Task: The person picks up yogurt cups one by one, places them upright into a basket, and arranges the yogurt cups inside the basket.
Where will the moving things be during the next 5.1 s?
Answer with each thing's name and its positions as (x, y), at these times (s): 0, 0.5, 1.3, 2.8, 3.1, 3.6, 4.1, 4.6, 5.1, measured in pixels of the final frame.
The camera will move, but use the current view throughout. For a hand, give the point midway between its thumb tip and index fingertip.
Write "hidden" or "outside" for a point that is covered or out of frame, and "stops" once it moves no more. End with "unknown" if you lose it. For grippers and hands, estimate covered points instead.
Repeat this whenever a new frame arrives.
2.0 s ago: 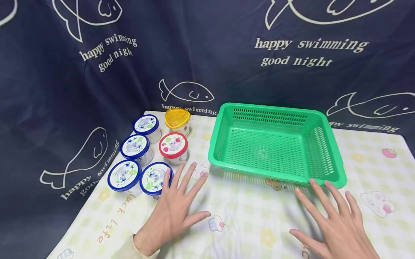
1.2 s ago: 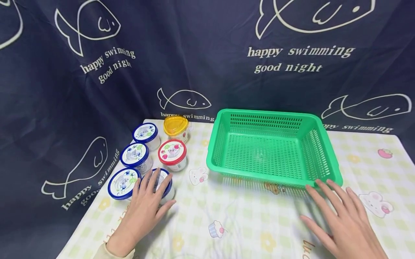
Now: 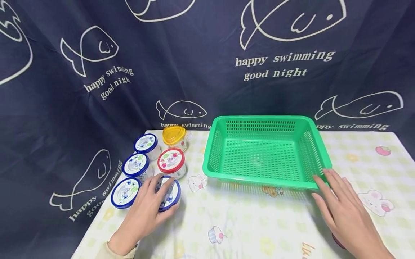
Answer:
blue-lidded yogurt cup: (165, 195) (177, 183) (204, 150) (235, 134) (233, 135) (235, 136) (236, 139) (237, 140) (233, 138)
left hand: (180, 193) (190, 183) (217, 148) (245, 133) (244, 133) (244, 135) (246, 137) (247, 138) (243, 139)
right hand: (319, 186) (320, 188) (323, 189) (322, 193) (322, 194) (322, 194) (322, 193) (320, 193) (318, 192)

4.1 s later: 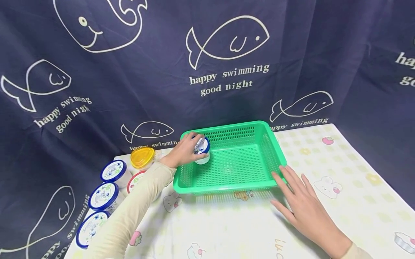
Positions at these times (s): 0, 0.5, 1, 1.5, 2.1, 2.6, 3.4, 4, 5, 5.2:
red-lidded yogurt cup: (140, 185) (140, 185) (140, 185) (140, 185) (140, 185) (140, 185) (139, 182) (140, 183) (142, 179) (141, 175)
left hand: (210, 147) (211, 147) (205, 149) (179, 164) (161, 175) (156, 180) (157, 178) (157, 178) (158, 176) (158, 171)

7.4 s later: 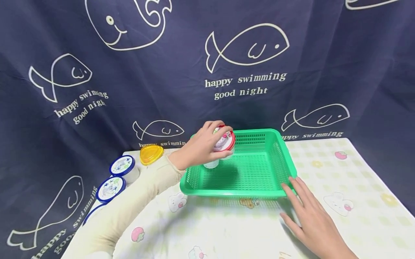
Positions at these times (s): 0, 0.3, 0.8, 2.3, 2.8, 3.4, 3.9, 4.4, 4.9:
red-lidded yogurt cup: (223, 142) (232, 146) (240, 150) (235, 152) stops
left hand: (236, 142) (245, 145) (254, 149) (249, 149) (243, 150) (229, 152) (216, 158) (197, 157) (179, 153)

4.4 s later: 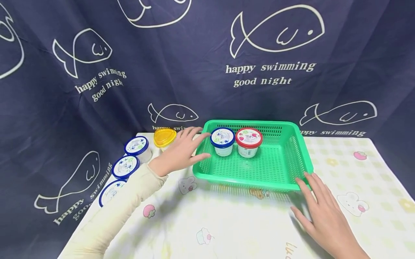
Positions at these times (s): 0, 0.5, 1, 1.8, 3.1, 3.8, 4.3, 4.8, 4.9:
yellow-lidded yogurt cup: (166, 141) (166, 141) (166, 141) (170, 141) (172, 137) (180, 122) (205, 114) (239, 113) (244, 113)
left hand: (213, 145) (195, 139) (185, 135) (178, 132) (180, 130) (190, 116) (217, 110) (253, 108) (257, 109)

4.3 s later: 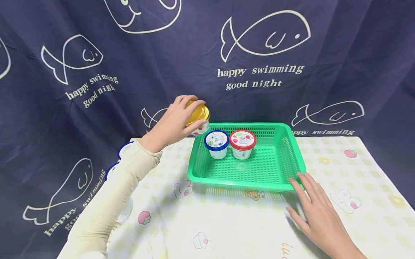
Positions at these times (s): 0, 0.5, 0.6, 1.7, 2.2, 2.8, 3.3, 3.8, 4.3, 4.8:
yellow-lidded yogurt cup: (198, 118) (231, 116) (236, 116) (277, 125) (279, 136) (275, 144) (273, 144) (270, 142) stops
left hand: (209, 113) (244, 111) (249, 111) (293, 118) (296, 130) (292, 139) (288, 135) (267, 123) (244, 130) (223, 135)

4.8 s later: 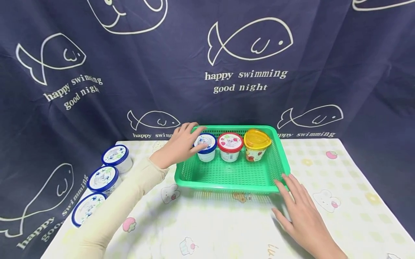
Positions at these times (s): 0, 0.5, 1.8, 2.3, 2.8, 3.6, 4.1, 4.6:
left hand: (211, 137) (189, 149) (140, 178) (131, 182) (123, 183) (110, 200) (108, 202) (113, 200)

